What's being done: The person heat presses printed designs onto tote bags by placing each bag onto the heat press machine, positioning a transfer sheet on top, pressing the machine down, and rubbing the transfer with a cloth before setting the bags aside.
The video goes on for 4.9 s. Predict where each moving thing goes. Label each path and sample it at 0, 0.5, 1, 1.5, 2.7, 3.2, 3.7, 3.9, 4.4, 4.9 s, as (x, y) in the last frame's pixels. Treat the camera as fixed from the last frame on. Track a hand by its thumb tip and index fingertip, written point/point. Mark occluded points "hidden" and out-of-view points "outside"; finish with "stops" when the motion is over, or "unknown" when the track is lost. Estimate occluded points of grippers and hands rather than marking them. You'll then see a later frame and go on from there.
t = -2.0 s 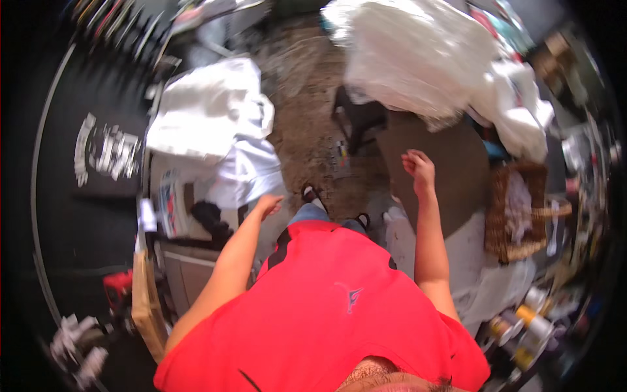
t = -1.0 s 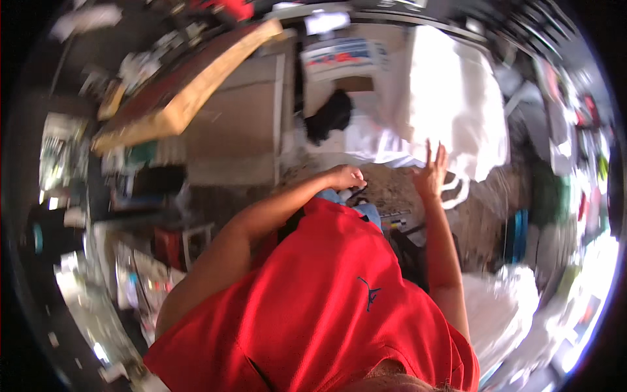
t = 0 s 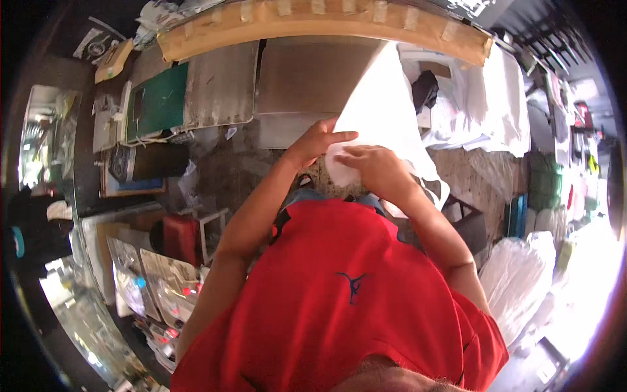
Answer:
white tote bag: (377, 118) (335, 107) (329, 100) (340, 87) (334, 107) (327, 101) (324, 99) (324, 100) (324, 101) (324, 95)
left hand: (349, 122)/(354, 128) (287, 108)/(289, 106) (268, 115)/(266, 113) (366, 136)/(369, 97) (270, 156)/(263, 155) (272, 137)/(268, 140) (273, 128)/(268, 131) (273, 126)/(268, 130) (272, 127)/(267, 130) (316, 133)/(309, 117)
right hand: (362, 170)/(342, 152) (392, 138)/(410, 133) (376, 137)/(378, 116) (358, 143)/(372, 110) (380, 156)/(386, 157) (385, 123)/(392, 125) stops

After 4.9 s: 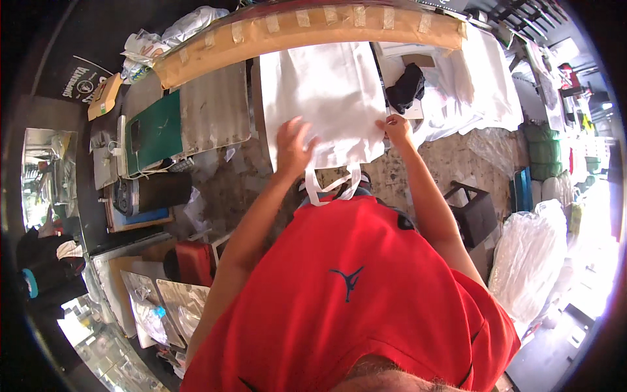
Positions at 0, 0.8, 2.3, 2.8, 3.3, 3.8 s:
white tote bag: (321, 101) (316, 106) (320, 109) (356, 161) stops
red heat press lid with lever: (309, 25) (309, 25) (309, 25) (317, 60) (318, 88) (315, 97)
left hand: (317, 139)/(308, 125) (265, 105)/(252, 107) (264, 98)/(259, 102) (204, 136)/(212, 140) (336, 113)/(333, 89) (309, 129)/(311, 122)
right hand: (378, 122)/(385, 125) outside outside outside (333, 131)/(338, 133) (417, 65)/(419, 66)

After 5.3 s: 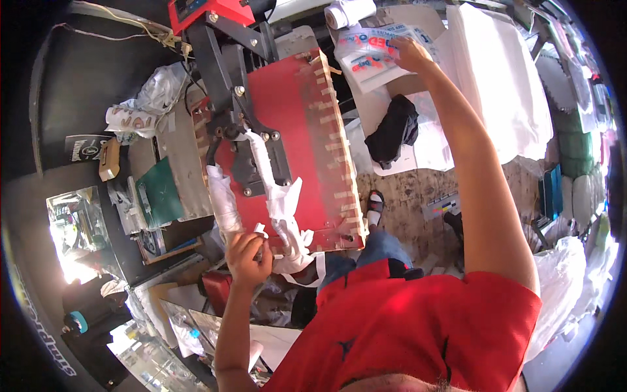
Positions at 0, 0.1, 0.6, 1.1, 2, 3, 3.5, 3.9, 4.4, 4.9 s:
red heat press lid with lever: (282, 152) (282, 151) (294, 150) (306, 154) (297, 191) stops
brown cardboard piece: (406, 85) (406, 85) (406, 85) (406, 85) (406, 85) (406, 85) (418, 93) (407, 65) (400, 76) (400, 76)
printed logo transfer sheet: hidden hidden hidden hidden hidden (443, 129) (443, 129) (443, 129) (438, 131) (361, 263)
printed logo transfer sheet: (377, 44) (372, 44) (377, 49) (398, 57) (398, 57) hidden hidden hidden hidden hidden
printed logo transfer sheet: hidden hidden hidden (428, 133) (447, 121) (384, 56) (395, 51) (395, 51) (395, 51) hidden
left hand: (267, 244)/(264, 240) (265, 244)/(262, 241) (261, 245)/(260, 241) (259, 241)/(260, 238) (257, 285)/(260, 282) (286, 296)/(288, 297) (291, 290)/(291, 289) (310, 277)/(311, 275) (316, 233)/(308, 205) (311, 237)/(327, 203)
right hand: (394, 53)/(388, 39) (391, 59)/(387, 41) (411, 63)/(405, 53) (422, 111)/(446, 113) (455, 95)/(461, 93) (411, 61)/(419, 65) (427, 83)/(444, 76) (423, 64)/(431, 60) (443, 107)/(447, 101) (401, 226)/(394, 211)

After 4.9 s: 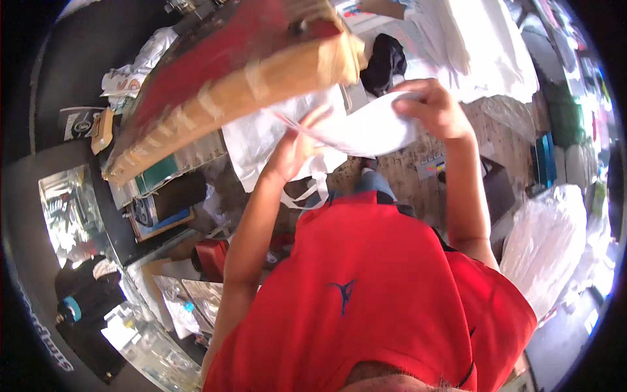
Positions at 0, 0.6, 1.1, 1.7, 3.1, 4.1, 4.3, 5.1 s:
red heat press lid with lever: (230, 73) (230, 73) (230, 73) (230, 73) (230, 73) (230, 73) (230, 73) (109, 170)
printed logo transfer sheet: (358, 127) (217, 167) (242, 160) (238, 111) (242, 112) stops
left hand: (300, 128)/(318, 109) (199, 169)/(211, 157) (227, 155)/(233, 145) (290, 130)/(273, 109) (294, 129)/(274, 106) unknown
right hand: (396, 102)/(387, 93) (323, 124)/(323, 114) (318, 140)/(310, 131) (318, 86)/(316, 82) (307, 114)/(313, 88) (308, 114)/(315, 86) (308, 114)/(315, 87) (125, 285)/(89, 237)

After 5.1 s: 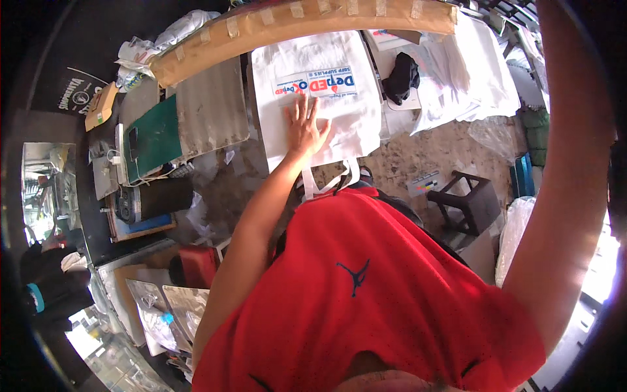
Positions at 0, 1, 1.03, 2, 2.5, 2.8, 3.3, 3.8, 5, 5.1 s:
red heat press lid with lever: (299, 22) (314, 74) (314, 73) (320, 77) stops
black cloth: (401, 78) (401, 78) (401, 78) (391, 82) outside outside (334, 26) (316, 130) (438, 127) (445, 145)
left hand: (329, 122)/(317, 98) (338, 130)/(331, 94) (337, 132)/(330, 95) (333, 126)/(325, 97) (320, 65)/(310, 45) (326, 68)/(318, 48) (316, 59)/(307, 44) (527, 324)/(557, 296) (437, 114)/(436, 116) (446, 133)/(450, 133)
right hand: (389, 77)/(375, 14) (318, 132)/(318, 122) (317, 133)/(317, 121) (397, 85)/(400, 72) outside outside (349, 28)/(337, 7) (328, 140)/(320, 111) (431, 142)/(455, 135) (431, 156)/(457, 155)

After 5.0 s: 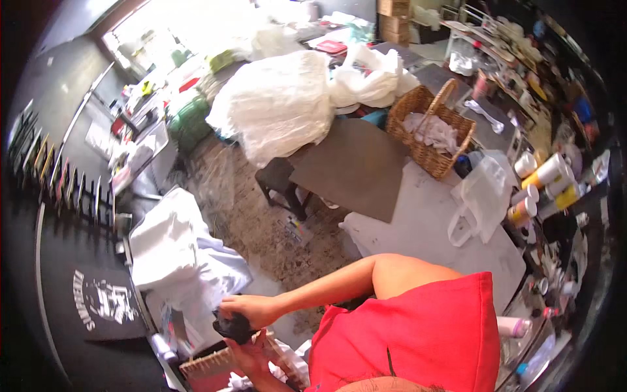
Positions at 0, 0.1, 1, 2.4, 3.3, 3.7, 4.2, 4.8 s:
red heat press lid with lever: (240, 372) (240, 372) (240, 372) (243, 389) outside stops
black cloth: (233, 326) (246, 313) (219, 363) outside (291, 374) outside outside hidden
left hand: (225, 340)/(227, 323) (233, 322)/(232, 307) (255, 348)/(237, 335) outside (309, 358)/(290, 367) (305, 358)/(291, 366) (304, 358)/(291, 365) (307, 362)/(292, 372)
right hand: (247, 330)/(229, 316) (257, 323)/(242, 305) (261, 348)/(225, 336) outside (298, 337)/(293, 350) (301, 364)/(290, 367) (271, 380)/(262, 383) outside

